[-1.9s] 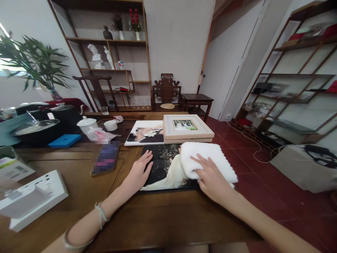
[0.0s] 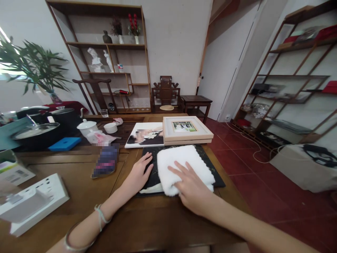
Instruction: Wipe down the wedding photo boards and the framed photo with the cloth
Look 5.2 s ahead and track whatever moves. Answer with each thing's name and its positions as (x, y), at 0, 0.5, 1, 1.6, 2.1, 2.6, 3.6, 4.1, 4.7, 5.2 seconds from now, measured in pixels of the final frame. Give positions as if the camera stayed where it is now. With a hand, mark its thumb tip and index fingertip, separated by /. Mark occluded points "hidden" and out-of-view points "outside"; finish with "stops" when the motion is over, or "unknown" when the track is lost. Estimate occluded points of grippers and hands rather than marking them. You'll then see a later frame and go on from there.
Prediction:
white folded cloth: (183, 169) (210, 163) (199, 179) (203, 183) (210, 161) (209, 166) (204, 168) (200, 162) (204, 155) (205, 165)
right hand: (184, 192)/(173, 191) (208, 179)/(197, 176) (206, 207)/(195, 211) (207, 211)/(197, 214) (210, 178)/(200, 178) (209, 186)/(199, 185) (209, 189)/(197, 192) (204, 182)/(192, 183) (206, 171)/(196, 171) (212, 185)/(197, 183)

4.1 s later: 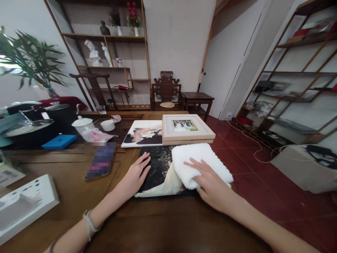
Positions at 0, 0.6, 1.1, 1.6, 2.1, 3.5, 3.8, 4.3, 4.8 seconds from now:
white folded cloth: (200, 165) (205, 157) (206, 168) (204, 166) (178, 160) (165, 158) (168, 156) (211, 171) (207, 159)
left hand: (150, 166)/(153, 159) (149, 168)/(153, 160) (149, 169)/(153, 161) (150, 171)/(154, 163) (148, 171)/(152, 161) (156, 178)/(158, 167) (156, 178)/(159, 168) (156, 179)/(158, 169) (155, 179)/(155, 166)
right hand: (204, 186)/(191, 188) (206, 175)/(195, 174) (213, 190)/(197, 187) (206, 185)/(191, 180) (174, 178)/(164, 173) (163, 165)/(155, 169) (167, 167)/(158, 169) (220, 195)/(210, 200) (209, 176)/(196, 172)

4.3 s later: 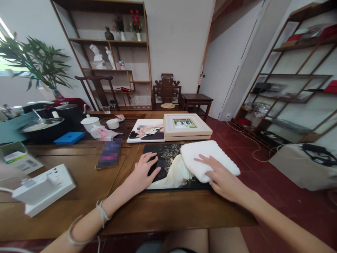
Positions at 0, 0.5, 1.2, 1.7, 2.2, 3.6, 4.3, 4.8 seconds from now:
white folded cloth: (208, 161) (204, 151) (207, 158) (198, 183) (209, 160) (184, 149) (179, 150) (183, 188)
left hand: (159, 167)/(161, 160) (159, 167)/(159, 157) (155, 162)/(157, 157) stops
right hand: (215, 180)/(207, 185) (206, 165)/(195, 163) (211, 174)/(199, 173) (205, 214)/(194, 216) (210, 177)/(198, 176) (181, 163)/(171, 159) (175, 163)/(165, 158) (186, 218)/(175, 217)

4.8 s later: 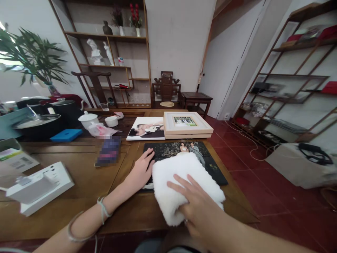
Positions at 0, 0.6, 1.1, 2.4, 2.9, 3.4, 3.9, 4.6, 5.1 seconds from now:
white folded cloth: (185, 186) (171, 185) (179, 147) (220, 184) (209, 150) (216, 175) (209, 157) (206, 148) (214, 173)
left hand: (154, 160)/(156, 153) (145, 148)/(151, 145) (160, 163)/(163, 159) (157, 159)/(156, 152) stops
right hand: (188, 216)/(177, 215) (174, 218)/(166, 217) (175, 155)/(167, 157) (233, 214)/(220, 217) (211, 163)/(199, 160) (227, 202)/(215, 205) (214, 175)/(202, 175) (210, 162)/(199, 160) (226, 199)/(212, 201)

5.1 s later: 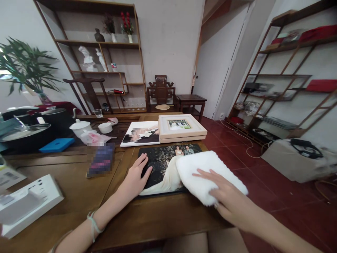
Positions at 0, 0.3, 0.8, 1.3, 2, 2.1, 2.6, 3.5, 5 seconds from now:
white folded cloth: (209, 177) (195, 151) (194, 181) (186, 167) (175, 151) (176, 155) (177, 171) (182, 164) (175, 150)
left hand: (151, 167)/(150, 158) (151, 167)/(150, 158) (148, 166)/(150, 158) (147, 166)/(150, 158) (147, 166)/(151, 158) (147, 166)/(151, 158) (147, 165)/(151, 159) (148, 166)/(151, 159) (151, 169)/(155, 166)
right hand: (222, 203)/(208, 207) (197, 165)/(185, 163) (203, 208)/(189, 210) (188, 189)/(177, 190) (172, 164)/(163, 161) (174, 172)/(164, 169) (176, 193)/(164, 189) (182, 183)/(170, 181) (179, 161)/(170, 163)

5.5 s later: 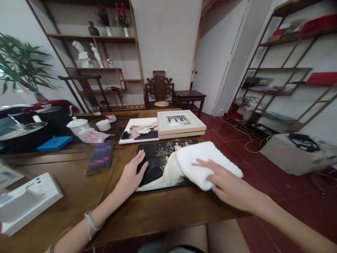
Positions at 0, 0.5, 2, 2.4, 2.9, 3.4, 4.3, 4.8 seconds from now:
white folded cloth: (206, 165) (199, 150) (194, 150) (198, 180) (184, 150) (180, 167) (171, 159) (179, 173)
right hand: (217, 186)/(206, 193) (204, 165)/(193, 164) (198, 166)/(185, 164) (211, 210)/(194, 210) (184, 167)/(173, 164) (182, 188)/(171, 188) (166, 176)/(156, 173) (181, 196)/(169, 196)

